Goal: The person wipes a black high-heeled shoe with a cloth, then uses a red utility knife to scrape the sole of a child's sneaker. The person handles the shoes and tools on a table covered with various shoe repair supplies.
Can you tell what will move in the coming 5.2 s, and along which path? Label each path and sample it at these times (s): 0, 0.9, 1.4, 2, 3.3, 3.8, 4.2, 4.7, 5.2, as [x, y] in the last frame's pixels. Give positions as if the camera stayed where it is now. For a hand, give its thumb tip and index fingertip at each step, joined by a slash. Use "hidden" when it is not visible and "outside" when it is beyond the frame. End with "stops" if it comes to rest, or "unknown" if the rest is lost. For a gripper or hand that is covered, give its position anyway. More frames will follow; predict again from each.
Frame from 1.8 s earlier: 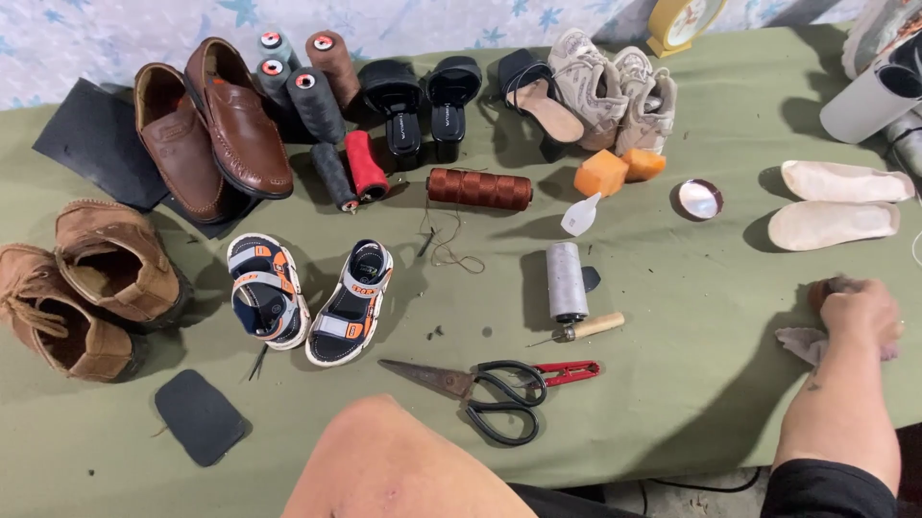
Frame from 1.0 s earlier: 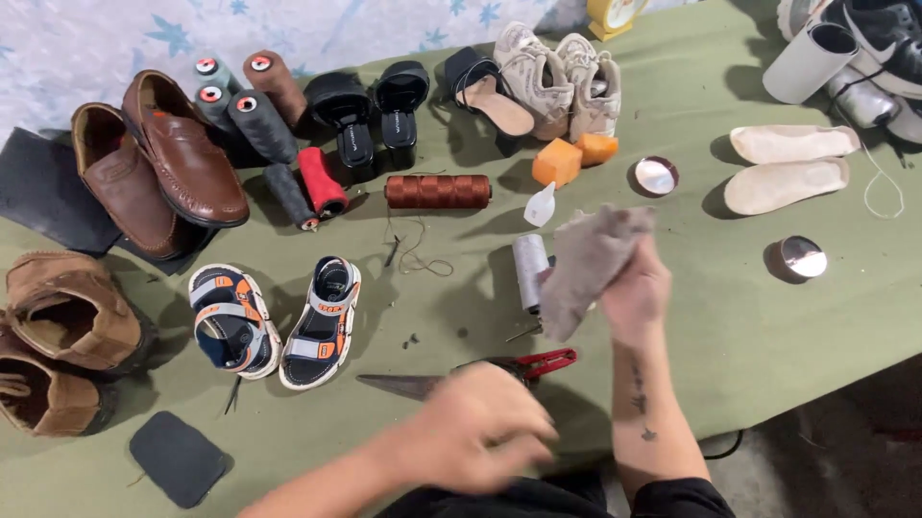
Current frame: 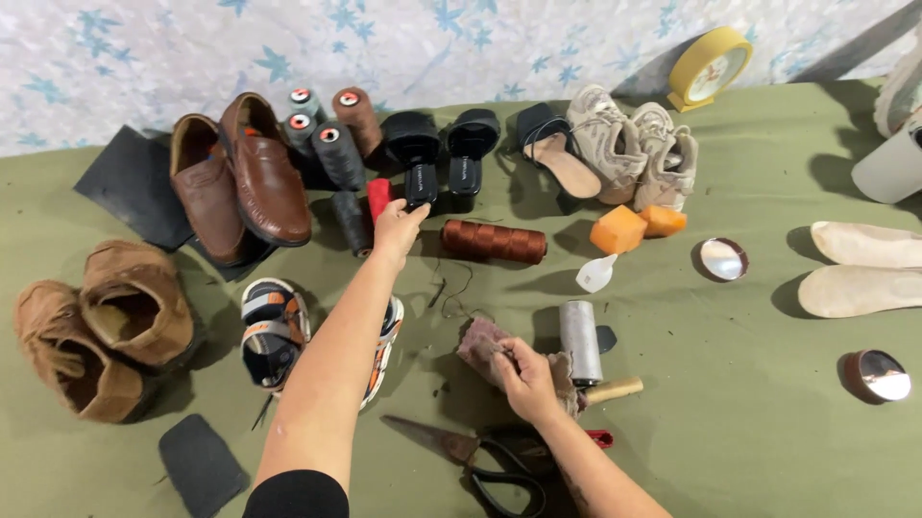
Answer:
mauve-grey cleaning cloth: [497, 357] [502, 359] [553, 336] [475, 391] [487, 349] [459, 404] [462, 381] [463, 380] [462, 388]
glossy black high-heeled mule: [415, 158] [369, 193] [421, 412] [410, 408] [412, 410] [441, 431] [441, 427] [434, 439] [438, 434]
left hand: [429, 204]/[403, 203] [351, 217]/[351, 219] [403, 456]/[388, 416] [380, 445]/[384, 423] [403, 449]/[393, 422] [447, 497]/[413, 462] [446, 488]/[420, 464] [454, 505]/[409, 445] [453, 498]/[406, 436]
right hand: [499, 356]/[495, 351] [470, 381]/[474, 356] [546, 333]/[541, 342] [490, 341]/[486, 320] [520, 325]/[515, 329] [432, 469]/[435, 424] [397, 451]/[423, 388] [440, 405]/[432, 418] [410, 448]/[426, 380]

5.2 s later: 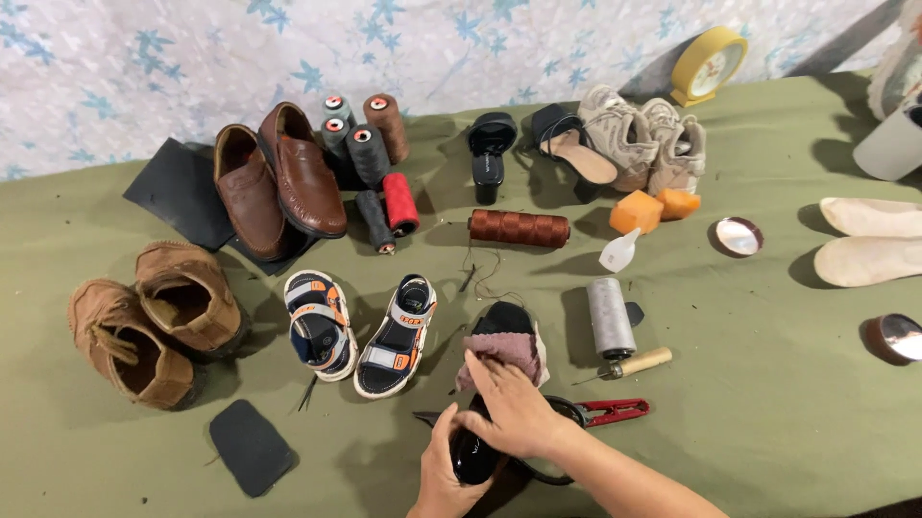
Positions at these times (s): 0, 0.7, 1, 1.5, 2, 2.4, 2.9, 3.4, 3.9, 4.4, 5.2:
mauve-grey cleaning cloth: [504, 355] [522, 348] [523, 354] [508, 385] [526, 351] [520, 361] [512, 390] [526, 356] [511, 389] [530, 359] [523, 364]
right hand: [458, 412]/[468, 351] [472, 371]/[476, 393] [452, 400]/[463, 342] [481, 496]/[469, 436] [485, 379]/[478, 364] [471, 405]/[474, 364] outside/[474, 443] [456, 425]/[484, 356] outside/[465, 443] [452, 428]/[475, 359] [448, 467]/[463, 378]

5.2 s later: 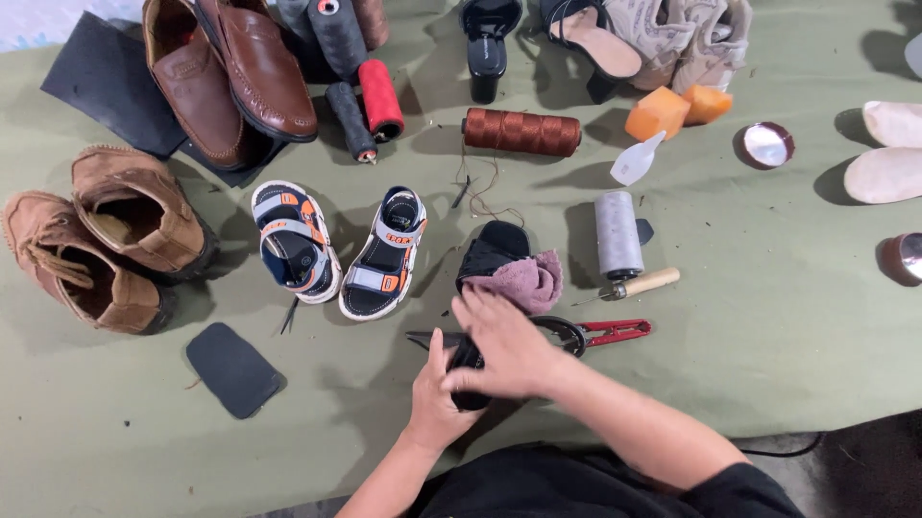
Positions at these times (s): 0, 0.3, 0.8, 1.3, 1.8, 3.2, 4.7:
mauve-grey cleaning cloth: [521, 285] [509, 312] [499, 317] [544, 319] [619, 244] [543, 191] [497, 264]
glossy black high-heeled mule: [487, 314] [486, 302] [486, 315] [484, 309] [489, 293] [527, 311] [473, 293]
left hand: [493, 399]/[433, 334] [489, 393]/[437, 337] [499, 384]/[472, 341] [501, 385]/[452, 332] [479, 359]/[483, 316] [506, 401]/[529, 354] [473, 356]/[447, 305]
right hand: [442, 390]/[456, 300] [451, 489]/[450, 367] [485, 343]/[504, 272] [549, 293]/[546, 293] [655, 232]/[650, 237] [535, 182]/[551, 196] [456, 269]/[460, 275]

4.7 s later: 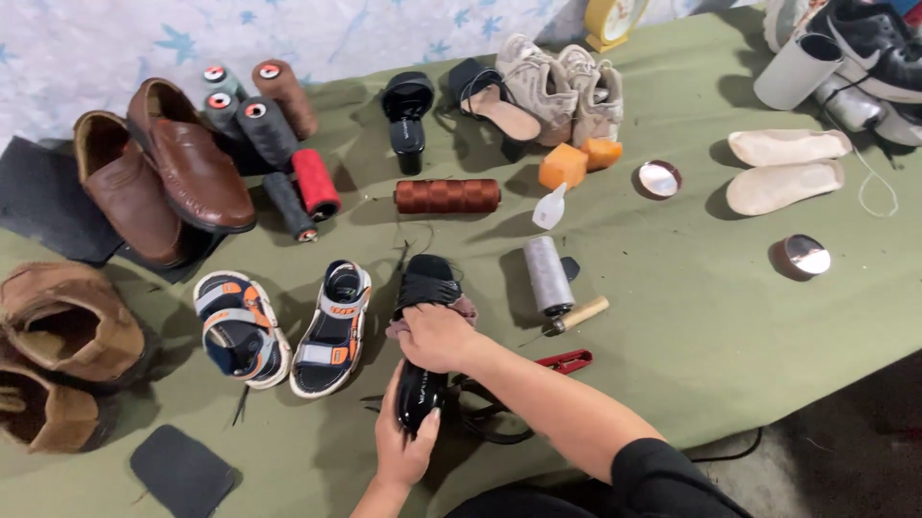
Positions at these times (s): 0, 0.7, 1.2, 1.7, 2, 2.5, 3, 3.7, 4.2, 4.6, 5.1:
mauve-grey cleaning cloth: [444, 317] [423, 342] [424, 340] [420, 511] [509, 329] [439, 283] [438, 284] [453, 286] [463, 291] [446, 273] [465, 289]
left hand: [432, 411]/[401, 365] [439, 412]/[406, 369] [457, 414]/[402, 362] [456, 404]/[402, 352] [469, 427]/[409, 356] [461, 418]/[412, 359] [454, 414]/[412, 360] stops
right hand: [405, 329]/[411, 333] [406, 361]/[398, 327] [406, 351]/[407, 319] [420, 508]/[384, 508] [517, 308]/[512, 291] [432, 292]/[422, 275] [429, 282]/[429, 281] [456, 278]/[436, 282] [459, 281]/[445, 284] [423, 271]/[438, 265] [442, 292]/[449, 279]

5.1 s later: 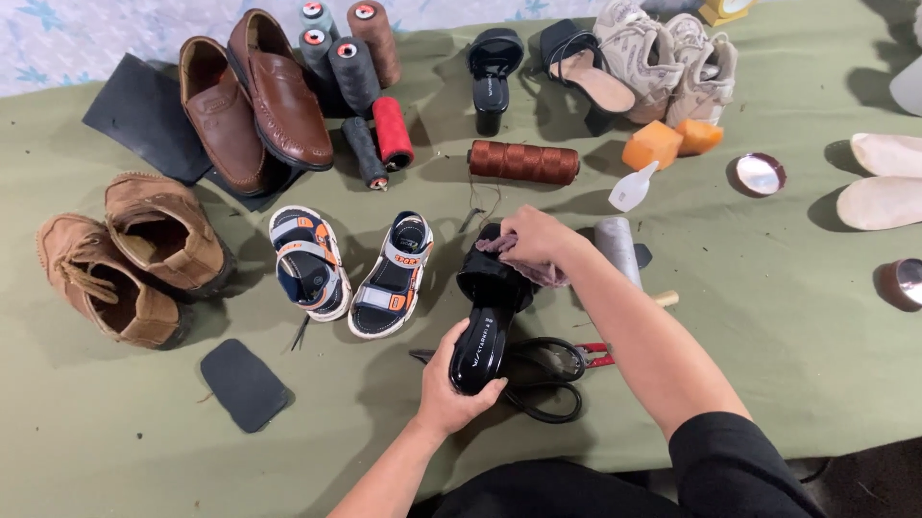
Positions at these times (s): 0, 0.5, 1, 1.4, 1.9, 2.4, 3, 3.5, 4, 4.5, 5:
mauve-grey cleaning cloth: [526, 260] [507, 241] [531, 265] [520, 251] [522, 263] [509, 260] [510, 227] [509, 318] [495, 288] [479, 312] [479, 325]
right hand: [502, 259]/[511, 248] [485, 228]/[510, 237] [513, 261]/[517, 246] [512, 237]/[517, 229] [511, 260]/[515, 247] [516, 269]/[516, 264] [523, 234]/[520, 229] [513, 335]/[510, 327] [496, 287]/[490, 287] [482, 324]/[462, 314] [481, 345]/[471, 311]

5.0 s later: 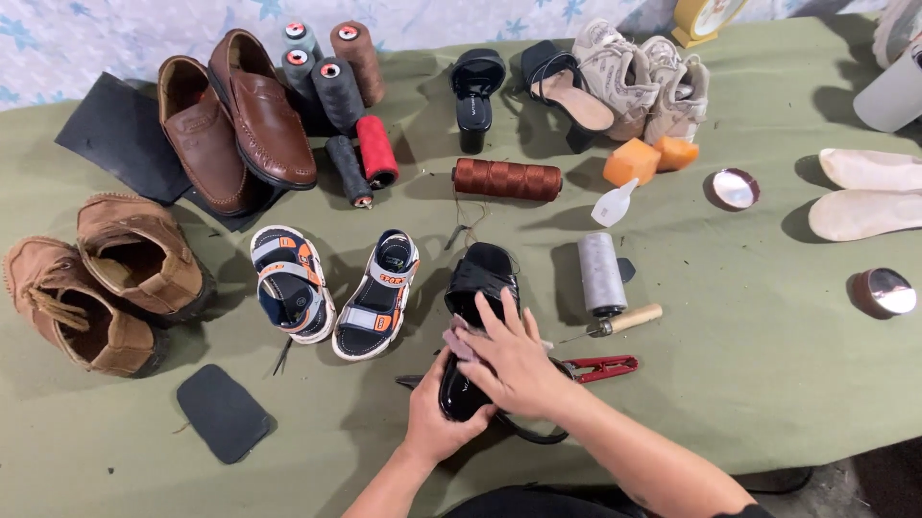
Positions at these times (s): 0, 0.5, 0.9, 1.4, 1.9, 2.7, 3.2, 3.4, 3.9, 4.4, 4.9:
mauve-grey cleaning cloth: [464, 342] [467, 309] [478, 307] [465, 370] [476, 355] [487, 372] [496, 386] [502, 356] [481, 374] [478, 369] [573, 347]
glossy black high-heeled mule: [474, 331] [473, 330] [474, 331] [475, 331] [476, 328] [478, 329] [473, 327] [467, 325] [453, 314] [457, 313] [475, 317]
left hand: [492, 407]/[452, 343] [492, 405]/[451, 343] [494, 406]/[452, 343] [487, 404]/[455, 344] [493, 408]/[454, 345] [496, 412]/[456, 345] [491, 402]/[462, 361] [481, 392]/[450, 355] [427, 366]/[421, 348] [439, 374]/[424, 348] [406, 350]/[449, 350]
right hand: [466, 363]/[456, 328] [461, 316]/[457, 303] [471, 316]/[469, 303] [468, 395]/[456, 351] [478, 379]/[459, 343] [493, 383]/[478, 343] [499, 387]/[480, 355] [499, 337]/[484, 309] [484, 358]/[471, 326] [488, 359]/[474, 331] [599, 297]/[589, 290]

